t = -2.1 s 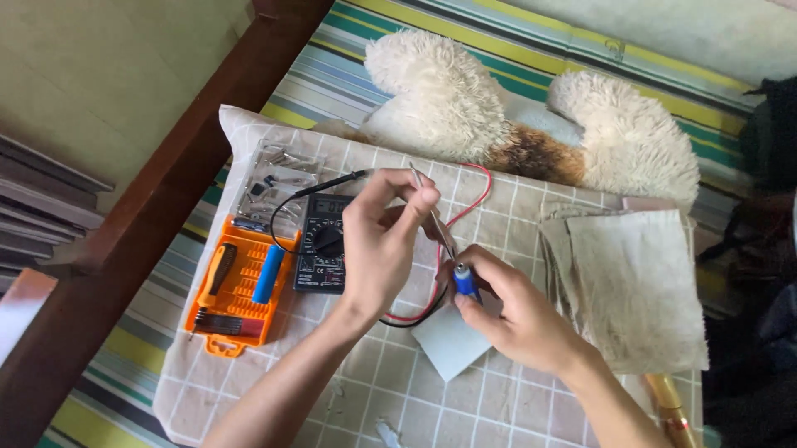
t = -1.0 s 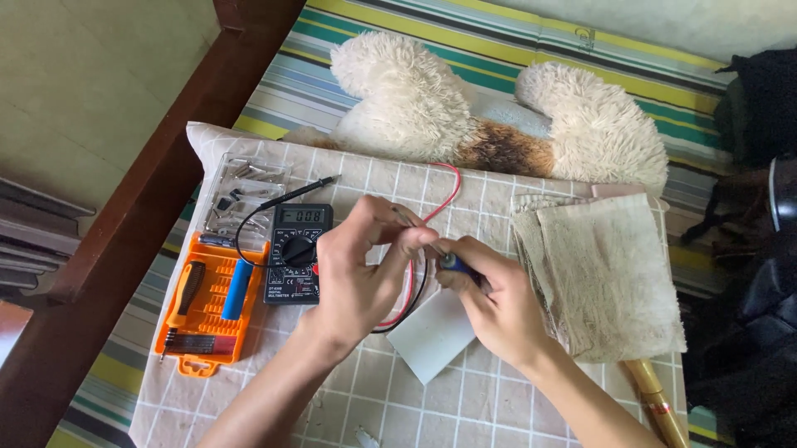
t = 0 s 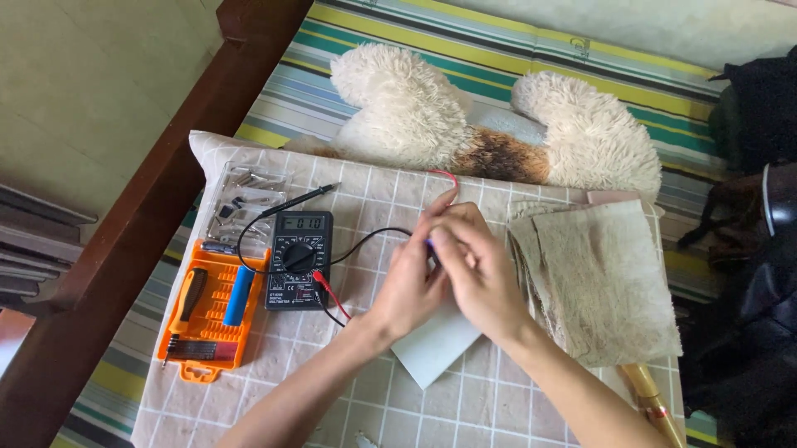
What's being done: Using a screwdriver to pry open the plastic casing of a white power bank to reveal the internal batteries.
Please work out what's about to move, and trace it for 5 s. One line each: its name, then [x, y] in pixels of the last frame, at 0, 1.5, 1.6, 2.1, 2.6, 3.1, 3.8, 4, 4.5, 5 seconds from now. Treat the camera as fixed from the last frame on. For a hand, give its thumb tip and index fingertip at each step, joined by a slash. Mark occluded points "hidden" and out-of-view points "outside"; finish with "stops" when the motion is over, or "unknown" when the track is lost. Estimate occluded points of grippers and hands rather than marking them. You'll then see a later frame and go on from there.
blue-handled screwdriver: [431, 245] [436, 239] [436, 240] [440, 242] [444, 238] [442, 239] [447, 243] [458, 247] [483, 233] [551, 297]
left hand: [465, 256]/[460, 223] [437, 239]/[436, 276] [437, 240]/[437, 277] [440, 241]/[436, 277] [445, 236]/[440, 278] [442, 239]/[436, 278] [447, 245]/[444, 282] [451, 246]/[459, 278] [450, 239]/[469, 273] [480, 286]/[478, 240]
right hand: [435, 235]/[414, 234] [479, 149]/[487, 194] [479, 151]/[487, 194] [490, 160]/[493, 200] [496, 163]/[490, 209] [496, 153]/[492, 191] [479, 166]/[499, 208] [508, 159]/[522, 204] [585, 173]/[531, 179] [547, 288]/[514, 297]

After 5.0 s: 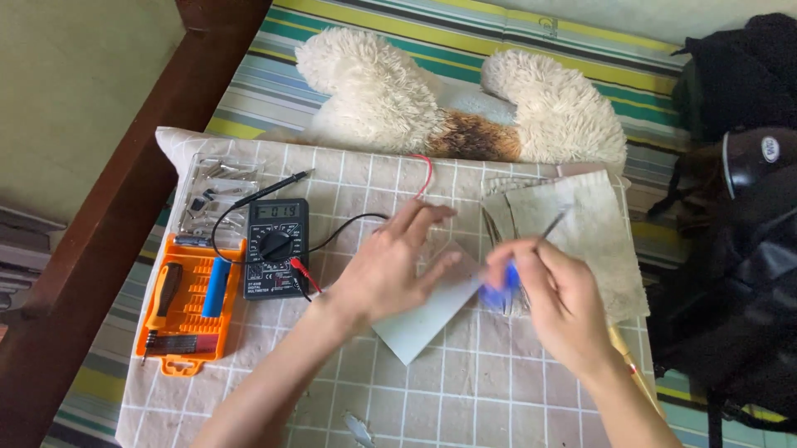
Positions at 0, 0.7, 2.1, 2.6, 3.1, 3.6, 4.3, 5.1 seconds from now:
blue-handled screwdriver: [518, 265] [491, 316] [447, 329] [444, 335] [448, 333] [445, 334] [448, 339] [466, 324]
white power bank: [427, 305] [410, 227] [400, 226] [404, 230] [406, 232] [409, 234] [411, 233] [419, 245]
left hand: [453, 261]/[449, 217] [416, 229]/[409, 210] [376, 198]/[391, 215] [381, 201]/[392, 224] [383, 203]/[397, 217] [385, 204]/[401, 215] [384, 208]/[396, 201] [405, 218]/[412, 209]
right hand: [514, 256]/[484, 268] [471, 322]/[457, 275] [438, 339]/[418, 314] [435, 342]/[410, 322] [437, 338]/[412, 321] [437, 341]/[412, 322] [434, 344]/[410, 322] [453, 325]/[428, 308]

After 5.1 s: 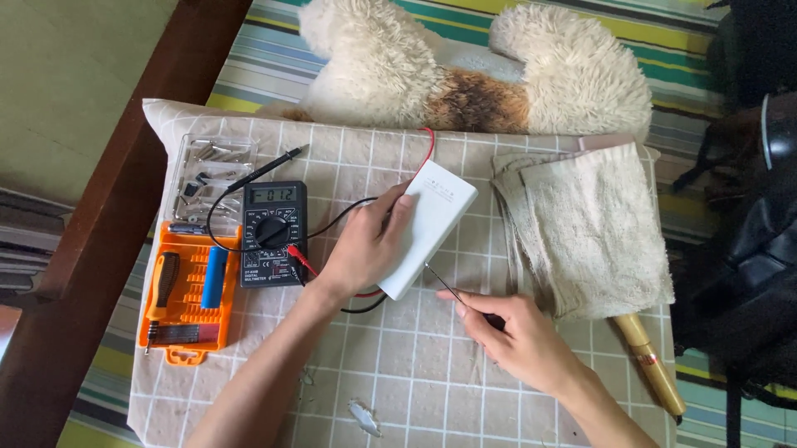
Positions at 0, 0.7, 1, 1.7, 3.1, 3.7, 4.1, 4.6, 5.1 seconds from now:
blue-handled screwdriver: [476, 311] [464, 326] [505, 292] [458, 333] [472, 322] [509, 296] [523, 293] stops
white power bank: [425, 229] [426, 227] [429, 236] [431, 239] stops
left hand: [409, 200]/[418, 188] [407, 199]/[413, 185] [422, 208]/[428, 199] [432, 218]/[433, 216] [435, 221]/[438, 228] [435, 220]/[430, 236] [435, 221]/[423, 239] stops
right hand: [461, 312]/[435, 293] [450, 334]/[427, 313] [489, 297]/[467, 270] [442, 350]/[422, 331] [459, 333]/[432, 313] [497, 305]/[470, 281] [511, 300]/[482, 278] [496, 302]/[472, 282] [500, 299]/[478, 274]

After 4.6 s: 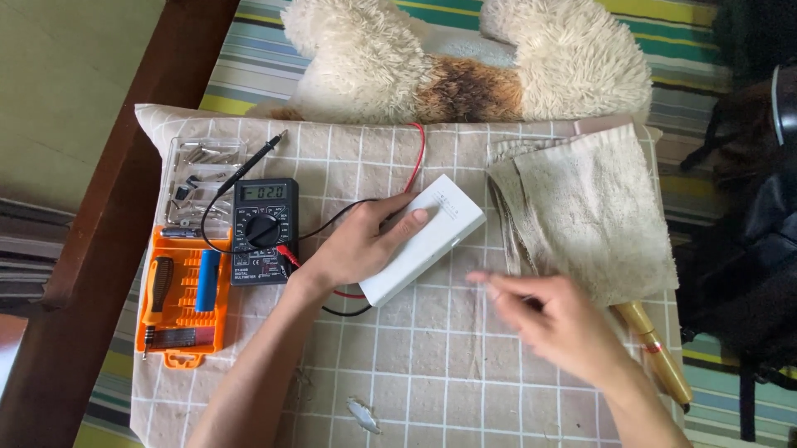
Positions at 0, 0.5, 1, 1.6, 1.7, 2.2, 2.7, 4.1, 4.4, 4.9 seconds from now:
blue-handled screwdriver: [511, 294] [513, 291] [481, 315] [491, 306] [488, 308] [478, 315] [447, 345] [515, 285] [535, 308] [523, 291]
white power bank: [423, 240] [423, 239] [424, 238] [424, 236] [423, 236] [422, 236] [421, 234] [418, 236] [423, 248] [464, 292]
left hand: [425, 216]/[411, 236] [422, 214]/[411, 232] [422, 212]/[411, 228] [421, 210]/[422, 208] [420, 210]/[421, 212] [418, 210]/[422, 202] [412, 207]/[419, 195] [420, 280]/[412, 195] [419, 287]/[431, 197] [455, 343]/[486, 243]
right hand: [491, 297]/[466, 278] [494, 294]/[472, 269] [466, 324]/[438, 305] [475, 318]/[454, 294] [471, 317]/[448, 298] [459, 317]/[436, 304] [430, 354]/[407, 348] [498, 290]/[473, 270] [526, 281]/[499, 259] [492, 350]/[501, 255]

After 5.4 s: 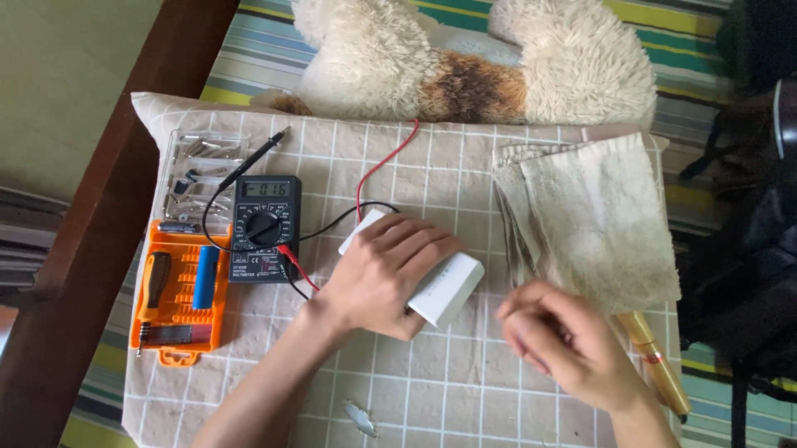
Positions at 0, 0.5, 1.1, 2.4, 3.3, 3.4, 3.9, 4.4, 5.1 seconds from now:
blue-handled screwdriver: [557, 329] [488, 336] [494, 326] [514, 300] [491, 288] [490, 289] [509, 314] [512, 321] [513, 324]
white power bank: [415, 268] [397, 258] [393, 250] [393, 249] [390, 244] [390, 243] [404, 261] [402, 264] [407, 260]
left hand: [434, 292]/[459, 244] [428, 279]/[439, 238] [422, 265]/[439, 237] [426, 275]/[440, 237] [426, 276]/[441, 236] [431, 270]/[440, 233] [462, 310]/[445, 243] [456, 299]/[440, 239] [461, 287]/[441, 235]
right hand: [517, 325]/[503, 330] [468, 338]/[456, 323] [476, 328]/[462, 307] [503, 303]/[493, 287] [495, 308]/[487, 279] [489, 303]/[480, 285] [491, 330]/[470, 287] [489, 325]/[477, 282] [495, 327]/[472, 276]

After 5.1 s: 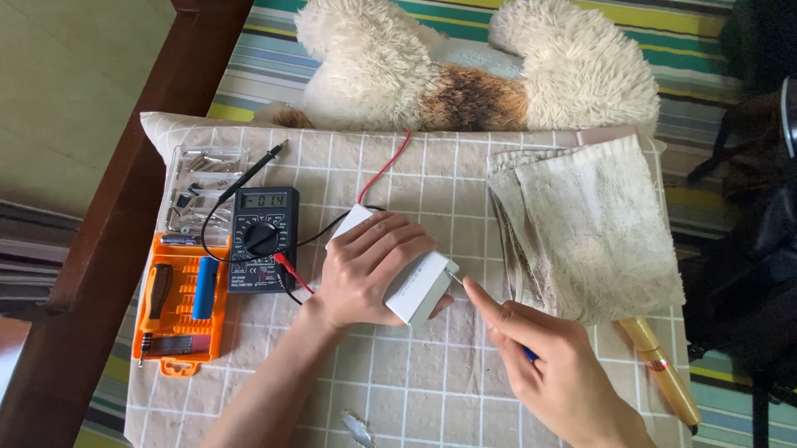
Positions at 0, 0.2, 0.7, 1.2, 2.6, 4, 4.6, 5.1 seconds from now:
blue-handled screwdriver: [511, 332] [513, 336] [490, 348] [508, 338] [469, 322] [471, 307] [452, 332] [457, 332]
white power bank: [401, 269] [400, 272] [394, 268] [390, 264] [410, 314] [414, 311] [381, 264] [387, 242]
left hand: [456, 295]/[435, 243] [449, 304]/[430, 248] [440, 308]/[432, 253] [433, 299]/[436, 257] [441, 374]/[447, 284] [448, 350]/[444, 281] [391, 297]/[380, 234] [414, 290]/[377, 194]
right hand: [493, 336]/[468, 283] [496, 339]/[466, 283] [483, 355]/[445, 305] [501, 344]/[462, 287] [510, 368]/[474, 311] [516, 322]/[488, 301] [442, 332]/[421, 315] [445, 334]/[418, 323]

